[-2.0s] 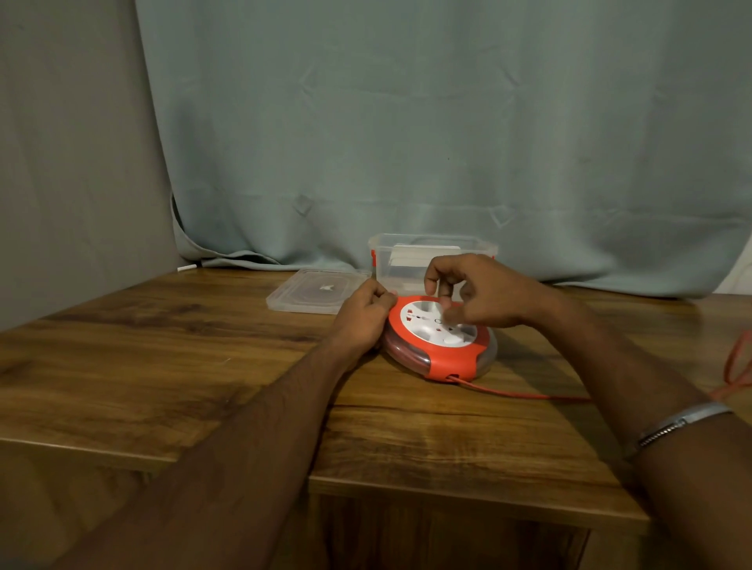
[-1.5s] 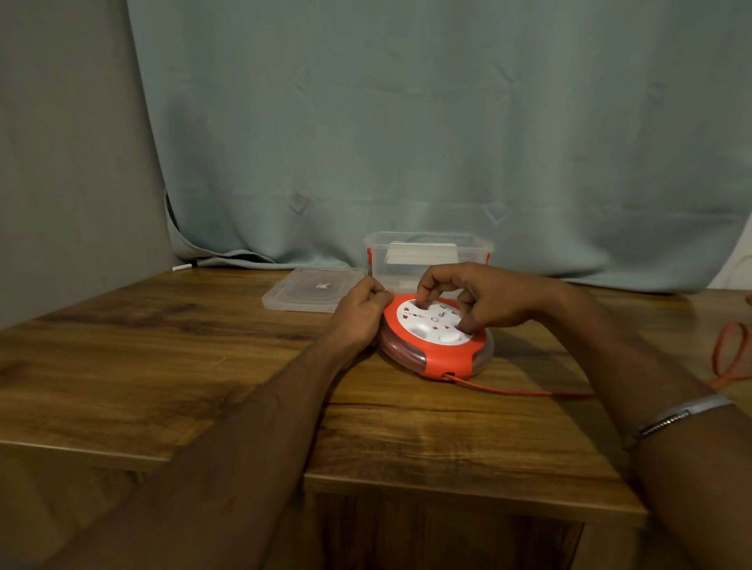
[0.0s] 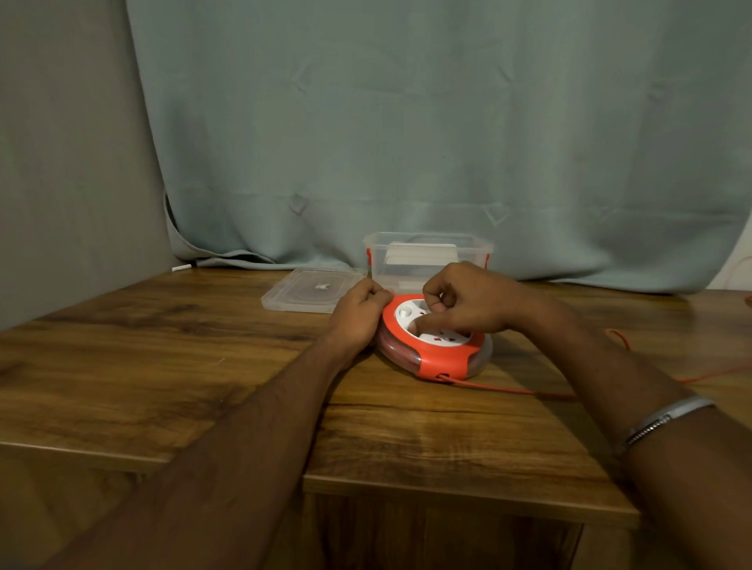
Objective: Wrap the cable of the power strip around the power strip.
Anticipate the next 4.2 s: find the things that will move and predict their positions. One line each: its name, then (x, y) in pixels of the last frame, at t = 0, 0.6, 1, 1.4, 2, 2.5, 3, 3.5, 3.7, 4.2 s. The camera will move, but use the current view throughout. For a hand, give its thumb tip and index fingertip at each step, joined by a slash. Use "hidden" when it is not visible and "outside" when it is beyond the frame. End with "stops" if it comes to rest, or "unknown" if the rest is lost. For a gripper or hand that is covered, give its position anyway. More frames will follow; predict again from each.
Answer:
right hand: (415, 326)/(448, 317) (462, 336)/(431, 292) (436, 341)/(436, 308) (421, 334)/(454, 322) (468, 334)/(428, 303) (441, 341)/(433, 285) (426, 336)/(448, 323) (436, 324)/(429, 308) (462, 331)/(417, 302) (462, 337)/(419, 253)

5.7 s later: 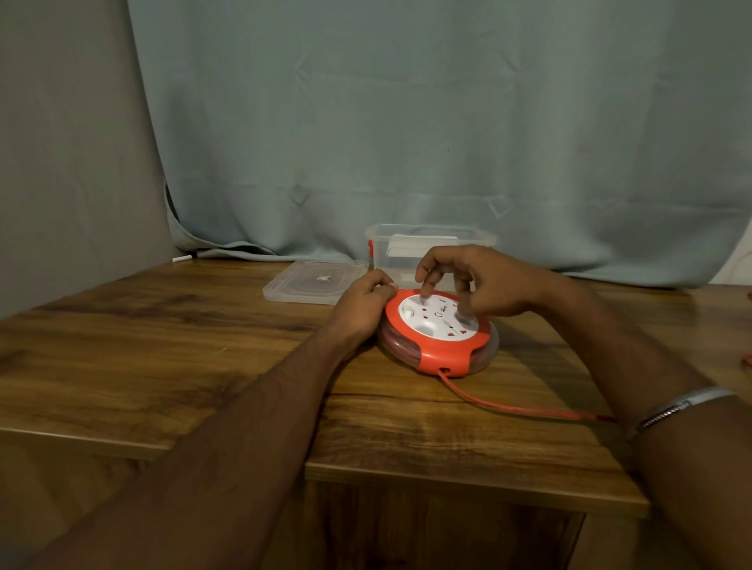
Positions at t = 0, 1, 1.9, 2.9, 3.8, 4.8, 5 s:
right hand: (463, 317)/(424, 288) (451, 337)/(428, 285) (419, 326)/(443, 316) (460, 333)/(431, 274) (434, 327)/(461, 316) (470, 326)/(428, 279) (464, 331)/(432, 268)

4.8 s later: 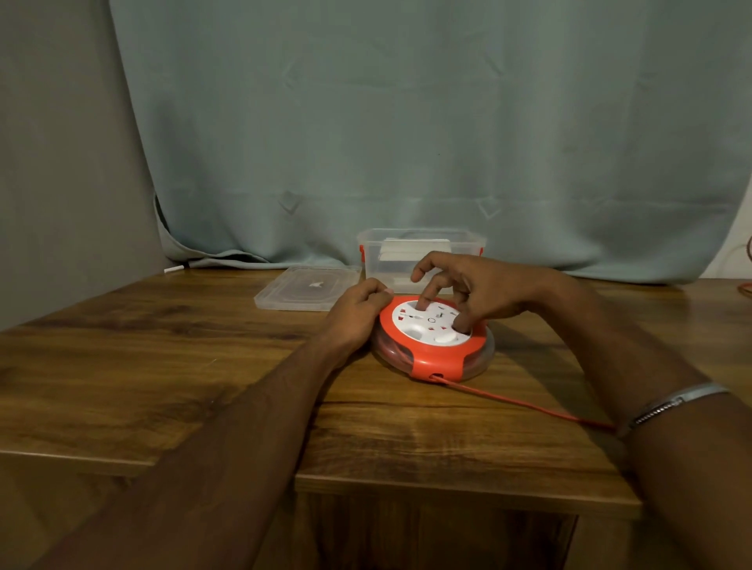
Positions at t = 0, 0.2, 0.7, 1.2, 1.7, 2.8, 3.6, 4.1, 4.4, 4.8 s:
right hand: (461, 329)/(418, 283) (455, 334)/(421, 272) (438, 339)/(427, 304) (426, 333)/(458, 324) (414, 328)/(446, 326) (457, 334)/(449, 292) (413, 332)/(454, 323) (454, 329)/(424, 308) (461, 334)/(415, 279) (441, 339)/(422, 280)

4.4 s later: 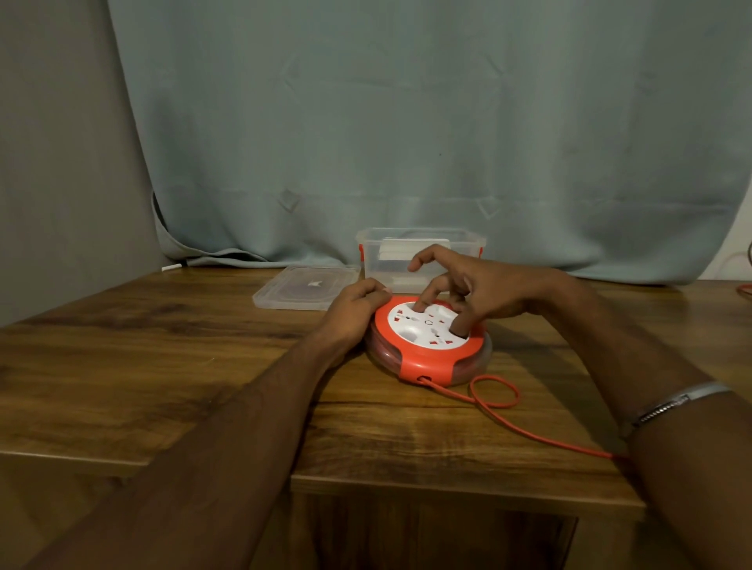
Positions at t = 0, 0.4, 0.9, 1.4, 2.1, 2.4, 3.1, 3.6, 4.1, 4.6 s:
right hand: (461, 334)/(415, 278) (440, 339)/(422, 279) (420, 335)/(450, 322) (398, 320)/(435, 333) (454, 335)/(421, 295) (438, 342)/(435, 301) (436, 325)/(439, 311) (465, 330)/(426, 283) (447, 340)/(429, 292) (417, 335)/(458, 325)

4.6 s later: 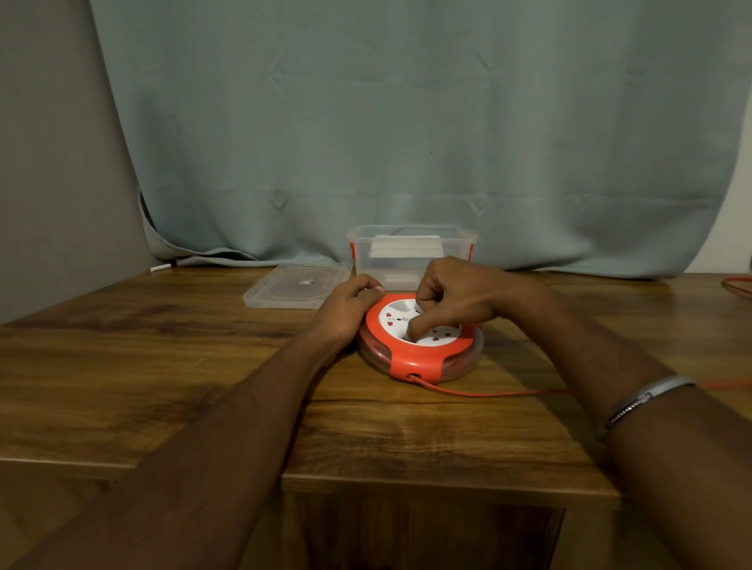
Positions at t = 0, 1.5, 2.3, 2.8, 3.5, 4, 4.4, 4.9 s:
round orange and white power strip reel with cable: (419, 335) (415, 335) (415, 326) (420, 331) (418, 328) (420, 322) (419, 324) (411, 321)
left hand: (378, 286)/(386, 298) (375, 287)/(385, 292) (368, 274)/(377, 292) (387, 287)/(390, 300) (384, 284)/(386, 296) (380, 280)/(385, 298) (383, 282)/(389, 297) (373, 279)/(376, 289)
right hand: (407, 332)/(448, 321) (443, 333)/(395, 279) (426, 334)/(411, 280) (427, 336)/(421, 297) (402, 329)/(438, 322) (393, 301)/(414, 293) (446, 321)/(414, 283) (422, 326)/(411, 289)

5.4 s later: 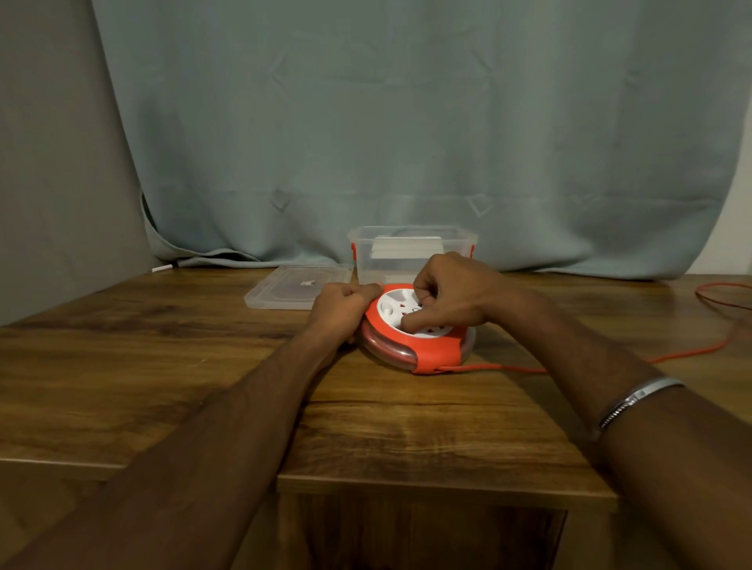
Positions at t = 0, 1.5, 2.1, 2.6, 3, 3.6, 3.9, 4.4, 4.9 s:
left hand: (377, 282)/(380, 301) (379, 283)/(382, 302) (382, 284)/(385, 306) (377, 279)/(379, 294) (363, 263)/(368, 284) (390, 289)/(384, 306) stops
right hand: (407, 323)/(442, 316) (421, 329)/(436, 306) (402, 322)/(446, 320) (390, 310)/(432, 305) (405, 304)/(427, 289) (407, 321)/(440, 309) (390, 307)/(431, 320) (442, 331)/(413, 294) (433, 334)/(421, 281)

